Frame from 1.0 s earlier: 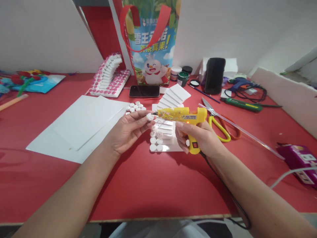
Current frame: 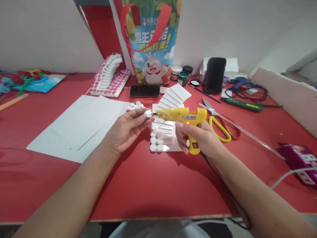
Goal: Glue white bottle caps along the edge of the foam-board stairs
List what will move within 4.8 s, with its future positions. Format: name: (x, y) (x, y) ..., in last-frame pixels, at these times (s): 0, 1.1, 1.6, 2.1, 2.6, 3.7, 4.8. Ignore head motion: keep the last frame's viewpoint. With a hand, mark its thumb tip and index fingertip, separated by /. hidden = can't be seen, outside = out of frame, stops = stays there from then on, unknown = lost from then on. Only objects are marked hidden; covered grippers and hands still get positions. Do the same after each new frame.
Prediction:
yellow hot glue gun: (188, 118) (209, 106) (211, 105) (210, 105) (211, 105) (211, 105) (227, 113)
white bottle cap: (148, 114) (160, 123) (161, 125) (160, 127) stops
left hand: (150, 116)/(147, 109) (166, 126)/(169, 124) (164, 127)/(170, 128) (163, 130)/(167, 133) (160, 129)/(165, 135) (162, 127)/(163, 132) (155, 127)/(159, 124)
right hand: (175, 124)/(186, 139) (195, 106)/(197, 122) (197, 105)/(197, 122) (196, 106)/(197, 122) (196, 106)/(197, 121) (196, 107)/(197, 121) (221, 104)/(212, 118)

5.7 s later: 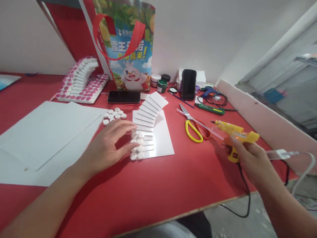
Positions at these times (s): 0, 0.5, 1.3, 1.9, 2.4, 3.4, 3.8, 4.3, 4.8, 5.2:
yellow hot glue gun: (237, 135) (244, 139) (226, 131) stops
left hand: (136, 141)/(138, 128) (137, 141)/(140, 130) (132, 137)/(134, 126) (136, 134)/(134, 130) (140, 139)/(133, 132) (140, 139)/(134, 133) (140, 141)/(134, 134) stops
right hand: (222, 137)/(227, 148) (229, 141)/(229, 146) (223, 143)/(231, 141) (145, 131)/(139, 130) (142, 133)/(137, 134) (141, 135)/(139, 139) (142, 135)/(137, 134) (142, 136)/(138, 139) (145, 133)/(139, 133) (144, 136)/(139, 138)

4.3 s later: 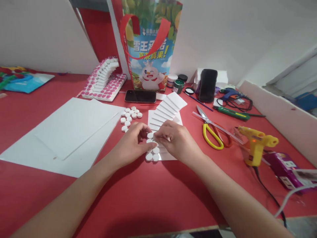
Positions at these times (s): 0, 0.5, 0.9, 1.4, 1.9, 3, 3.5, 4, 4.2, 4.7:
left hand: (157, 142)/(150, 134) (158, 142)/(150, 134) (157, 143)/(150, 134) (157, 143)/(150, 134) (153, 134)/(155, 134) (156, 133)/(157, 132) (149, 132)/(151, 130) (148, 131)/(151, 129) (148, 132)/(151, 129) (145, 138)/(147, 136)
right hand: (158, 137)/(154, 140) (162, 135)/(156, 134) (160, 138)/(156, 139) (159, 138)/(156, 140) (160, 141)/(160, 143) (160, 142)/(163, 144) (161, 163)/(158, 159) (159, 161)/(157, 160) (159, 159)/(158, 159) (168, 149)/(166, 150)

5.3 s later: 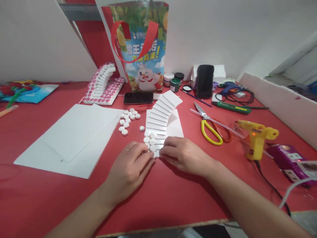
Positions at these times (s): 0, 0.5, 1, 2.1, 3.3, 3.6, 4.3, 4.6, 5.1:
left hand: (151, 157)/(154, 156) (151, 157)/(155, 158) (141, 154)/(147, 152) (143, 151)/(144, 155) (153, 151)/(143, 153) (149, 148)/(142, 142) (123, 104)/(117, 95) (116, 100)/(111, 96) (115, 120)/(117, 122)
right hand: (161, 155)/(162, 156) (161, 155)/(164, 159) (157, 157)/(163, 157) (158, 156)/(157, 157) (157, 154)/(151, 144) (164, 142)/(160, 130) (231, 130)/(234, 139) (256, 141)/(276, 148) (241, 134)/(253, 146)

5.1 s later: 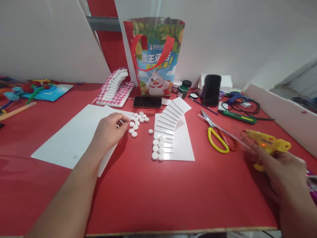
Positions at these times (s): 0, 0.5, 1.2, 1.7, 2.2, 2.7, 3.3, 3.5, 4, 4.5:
yellow hot glue gun: (267, 145) (243, 134) (208, 118) (203, 124) (192, 133) stops
white bottle cap: (132, 124) (132, 124) (132, 124) (144, 122) (154, 128) stops
left hand: (127, 122)/(129, 124) (127, 121)/(129, 122) (135, 124)/(134, 123) (144, 122)/(147, 119) (153, 130)/(156, 124) (153, 131)/(157, 125) (155, 131)/(157, 125) (155, 130)/(156, 123) (154, 131)/(154, 124) (154, 130)/(153, 124)

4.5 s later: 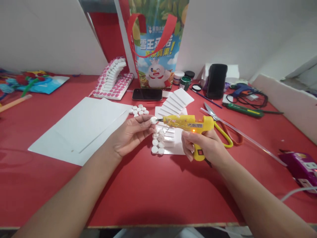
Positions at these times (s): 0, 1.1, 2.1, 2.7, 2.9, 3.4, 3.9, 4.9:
yellow hot glue gun: (194, 125) (205, 117) (203, 119) (203, 119) (203, 118) (203, 119) (203, 118) (200, 121)
left hand: (153, 123)/(153, 116) (157, 124)/(161, 121) (155, 123)/(161, 124) stops
right hand: (181, 133)/(192, 147) (193, 121)/(197, 134) (191, 123)/(195, 135) (191, 123)/(195, 136) (191, 123)/(195, 137) (191, 124)/(194, 134) (191, 123)/(193, 132) (185, 126)/(190, 132)

